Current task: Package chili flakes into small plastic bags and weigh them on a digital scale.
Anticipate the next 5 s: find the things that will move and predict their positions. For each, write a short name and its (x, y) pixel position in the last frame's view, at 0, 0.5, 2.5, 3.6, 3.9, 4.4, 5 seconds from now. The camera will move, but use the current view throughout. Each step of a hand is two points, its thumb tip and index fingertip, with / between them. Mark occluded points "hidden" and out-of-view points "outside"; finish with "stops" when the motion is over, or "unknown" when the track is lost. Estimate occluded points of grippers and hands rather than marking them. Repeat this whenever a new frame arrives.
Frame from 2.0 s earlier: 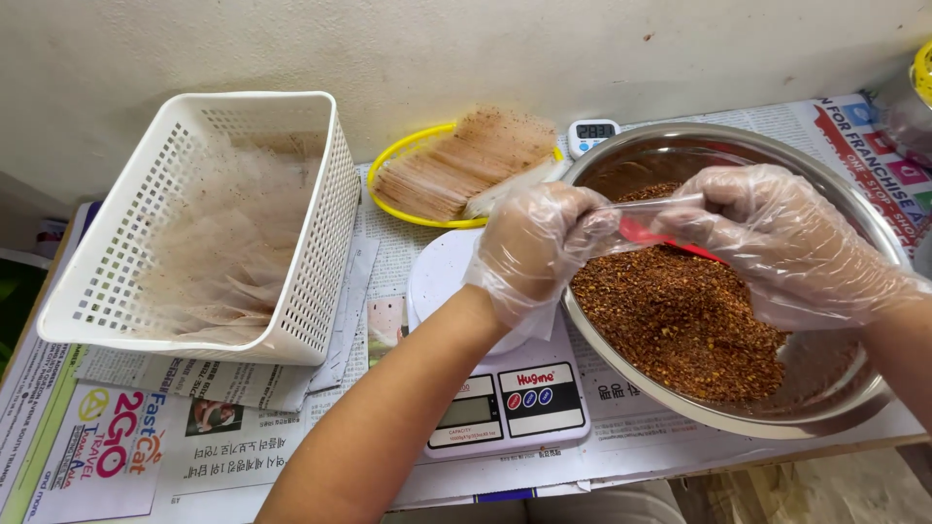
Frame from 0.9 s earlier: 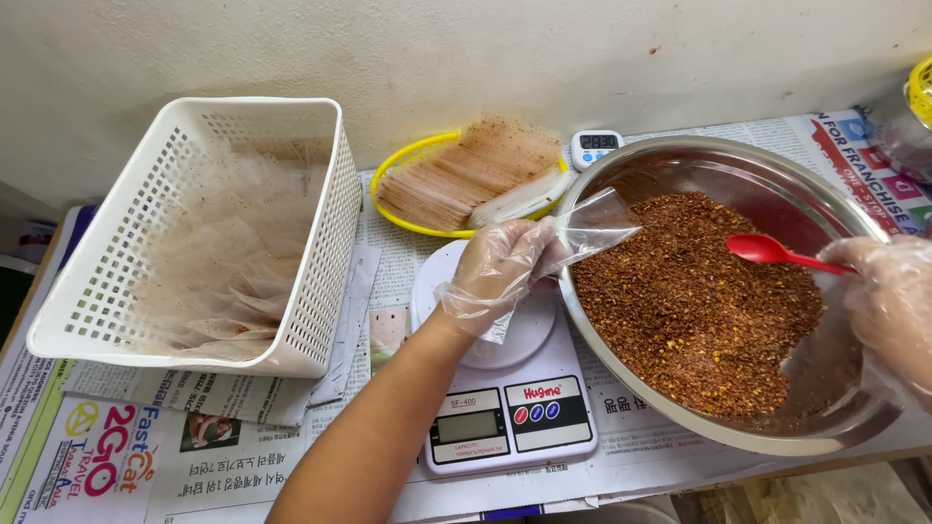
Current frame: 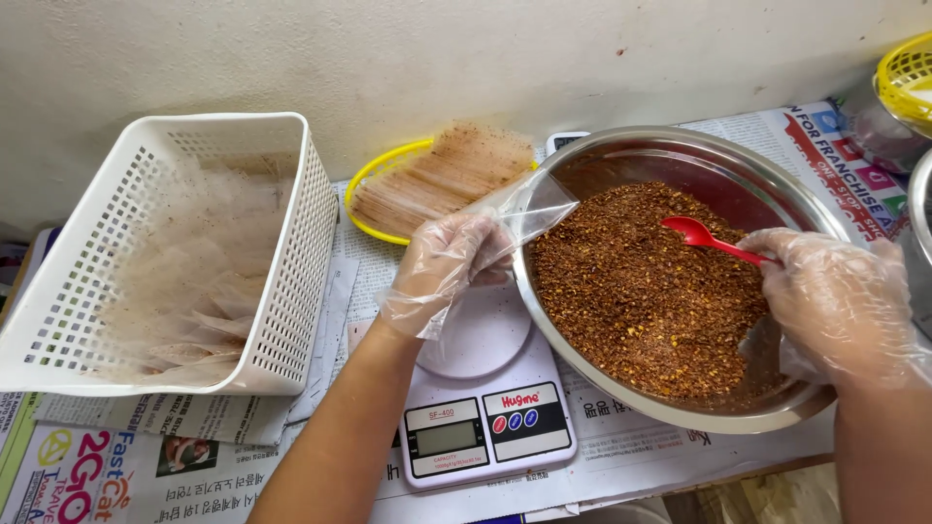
red plastic spoon: (732, 250) (697, 225) (655, 149) (700, 294) stops
small clear plastic bag: (532, 213) (533, 213) (559, 222) (527, 208) (513, 257) (463, 298) (467, 295)
left hand: (489, 214)/(504, 248) (493, 216)/(508, 237) (546, 291)/(574, 237) (530, 263)/(546, 233) (506, 281)/(518, 282) (407, 282)/(413, 268) (438, 345)/(384, 225)
right hand: (782, 263)/(747, 259) (708, 236)/(663, 219) (659, 194)/(612, 149) (657, 223)/(634, 211) (513, 230)/(487, 184) (495, 276)/(471, 220) (499, 261)/(508, 257)

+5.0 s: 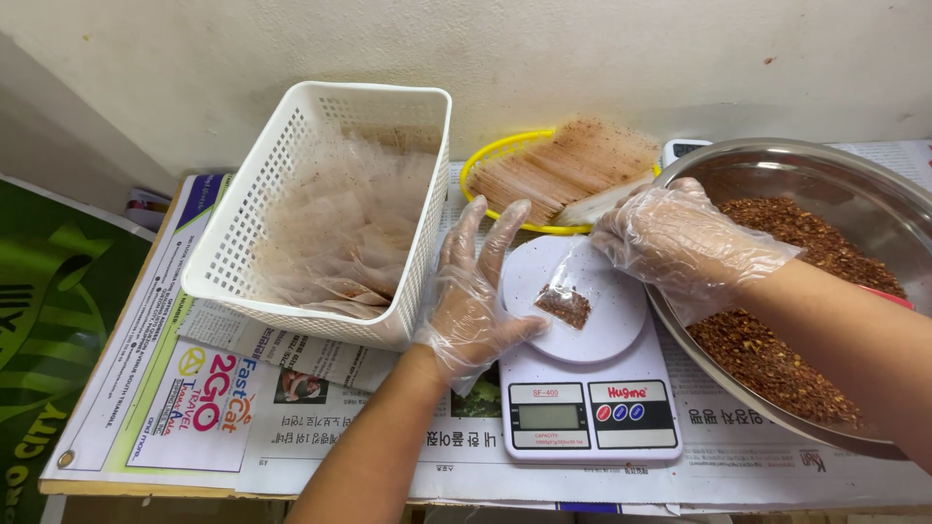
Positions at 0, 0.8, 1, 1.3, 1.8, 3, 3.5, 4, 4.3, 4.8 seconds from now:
small clear plastic bag: (571, 282) (554, 264) (540, 251) (390, 72) (400, 135) (438, 191) (408, 170) (417, 156) stops
left hand: (544, 324)/(519, 201) (550, 293)/(517, 213) (535, 275)/(495, 209) (507, 264)/(458, 192) (509, 264)/(472, 190) (516, 255)/(497, 194) (498, 254)/(481, 197) (516, 269)/(506, 213) (528, 273)/(522, 226) (529, 271)/(525, 221)
right hand: (611, 252)/(616, 250) (559, 251)/(561, 235) (535, 238)/(525, 242) (426, 48)/(397, 60) (419, 97)/(396, 121) (439, 159)/(430, 162) (398, 142)/(417, 144) (443, 77)/(415, 71) (572, 164)/(573, 170) (584, 178)/(591, 174)

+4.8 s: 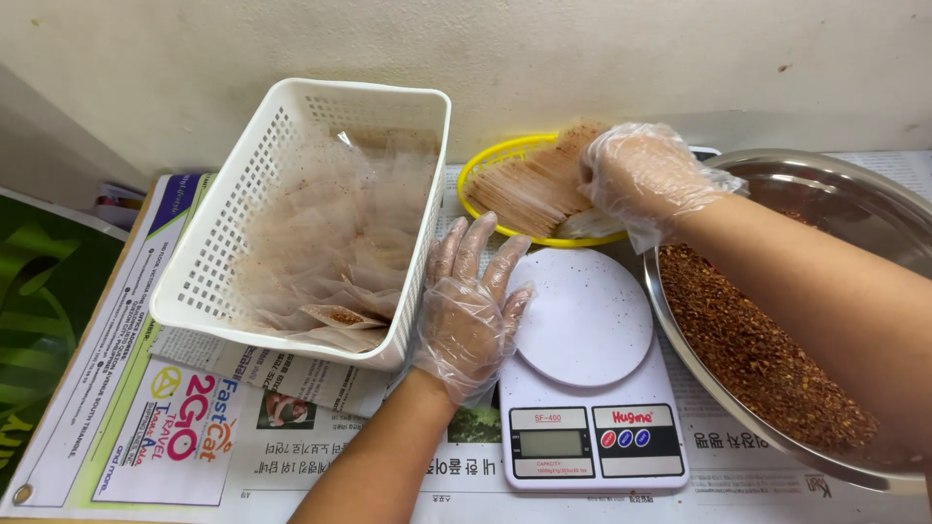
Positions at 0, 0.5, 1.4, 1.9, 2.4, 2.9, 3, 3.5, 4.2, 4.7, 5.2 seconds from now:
red plastic spoon: (759, 273) (759, 273) (759, 273) (759, 273) (799, 289) (815, 272) (813, 262) (872, 229) (808, 252) (851, 270) (897, 244)
small clear plastic bag: hidden (585, 189) (675, 260) (767, 290) (706, 228) (693, 232) (694, 232) (696, 234) (697, 240) (703, 253) (710, 253)
left hand: (527, 291)/(524, 239) (528, 293)/(522, 239) (670, 293)/(625, 200) (766, 288)/(749, 288) (660, 219)/(658, 249) (652, 214)/(655, 229) (649, 214)/(657, 232) (654, 215)/(661, 227) (668, 225)/(664, 232) (672, 236)/(676, 244) (674, 239)/(682, 250)
right hand: (585, 191)/(592, 186) (582, 186)/(596, 178) (688, 271)/(679, 261) (796, 286)/(782, 301) (815, 297)/(809, 291) (863, 283)/(823, 270) (869, 273)/(821, 255) (863, 256)/(879, 223) (820, 259)/(791, 250) (865, 280)/(836, 270) (903, 259)/(876, 239)

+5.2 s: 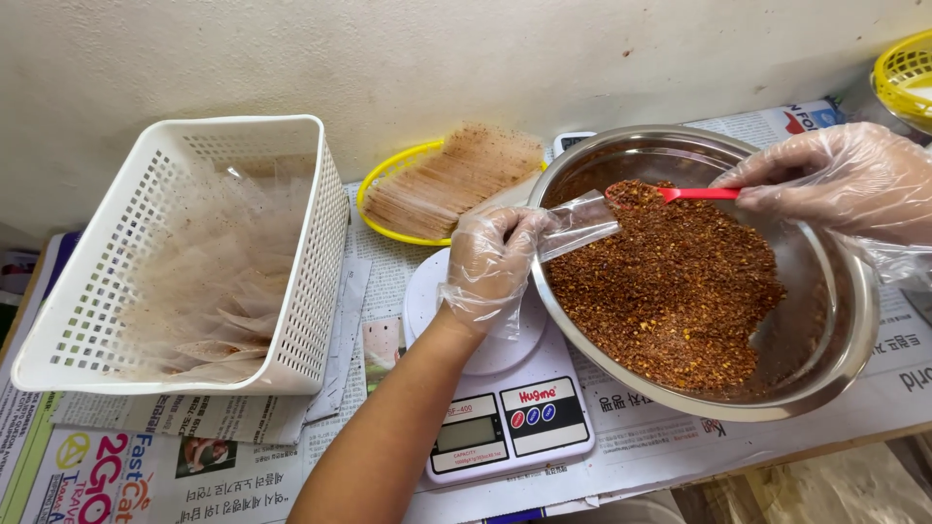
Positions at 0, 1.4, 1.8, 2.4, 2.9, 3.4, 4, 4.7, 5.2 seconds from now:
red plastic spoon: (714, 194) (681, 212) (685, 227) stops
small clear plastic bag: (575, 226) (572, 202) (577, 208) (491, 263) (482, 294) (488, 291) (432, 272) (215, 120) (270, 157)
left hand: (541, 218)/(554, 227) (564, 247)/(572, 212) (578, 253)/(585, 207) (489, 296)/(480, 259) (403, 275)/(414, 246) (418, 302)/(426, 317) (451, 308)/(431, 270) (401, 276)/(362, 219) (409, 276)/(364, 219)
right hand: (739, 206)/(718, 191) (697, 219)/(676, 213) (597, 216)/(580, 174) (505, 237)/(485, 208) (509, 265)/(503, 216) (499, 239)/(516, 235) (454, 262)/(457, 257) (226, 90)/(217, 102) (278, 127)/(264, 147)

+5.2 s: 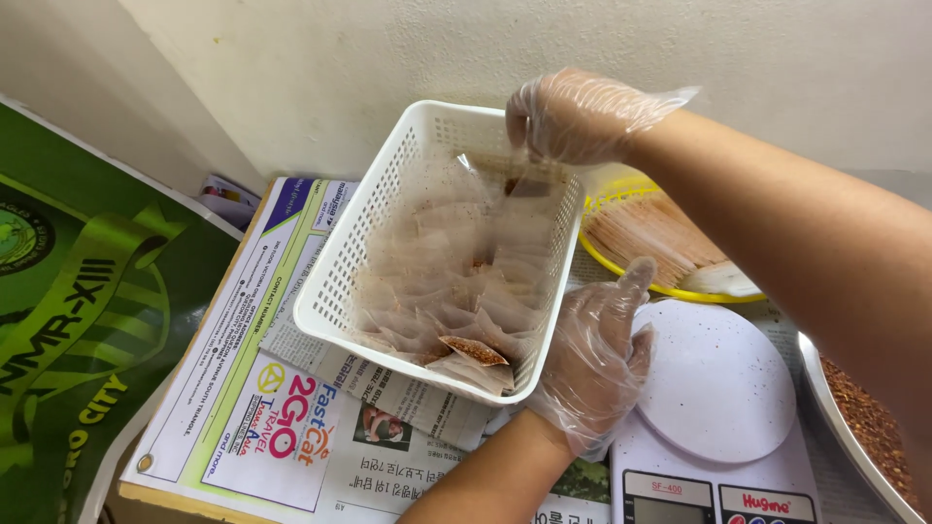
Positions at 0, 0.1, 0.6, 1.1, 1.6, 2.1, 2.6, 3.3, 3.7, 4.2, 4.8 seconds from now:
small clear plastic bag: (532, 169) (531, 177) (522, 213) (525, 204) (530, 197) (542, 202) hidden hidden hidden hidden hidden
small clear plastic bag: hidden hidden hidden hidden hidden hidden hidden hidden (678, 206) (847, 264) outside
left hand: (644, 327)/(641, 263) (644, 326)/(643, 262) (640, 325)/(647, 260) (639, 325)/(642, 260) (642, 330)/(642, 263) (623, 322)/(647, 278) (686, 269)/(684, 266) (667, 219)/(671, 199) (670, 216)/(685, 201) (816, 265)/(806, 266) outside/(931, 350)
right hand: (546, 140)/(517, 155) (533, 172)/(528, 166) (508, 172)/(531, 180) (541, 187)/(515, 200) (536, 168)/(541, 172) (666, 144)/(688, 151) outside outside outside outside outside

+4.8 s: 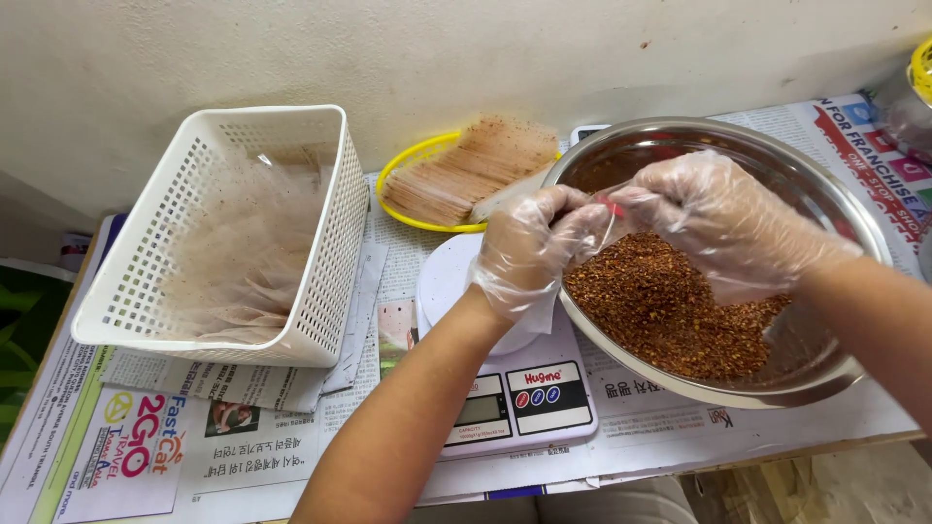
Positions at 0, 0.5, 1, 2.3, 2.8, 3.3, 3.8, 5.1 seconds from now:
red plastic spoon: (617, 210) (669, 223) (756, 173) (725, 159) (712, 145) (692, 158) (658, 180) (651, 116)
small clear plastic bag: (609, 215) (585, 227) (568, 228) (599, 204) (634, 205) (642, 220) (633, 226) (606, 190)
left hand: (597, 213)/(596, 218) (565, 218)/(567, 233) (549, 219)/(548, 233) (589, 190)/(580, 215) (620, 198)/(644, 172) (636, 237)/(664, 168) (623, 224)/(661, 158) (615, 229)/(622, 195)
right hand: (623, 192)/(633, 229) (688, 229)/(695, 236) (776, 175)/(789, 196) (752, 169)/(730, 158) (713, 169)/(725, 160) (735, 195)/(738, 155) (766, 289)/(693, 178) (637, 164)/(640, 161)

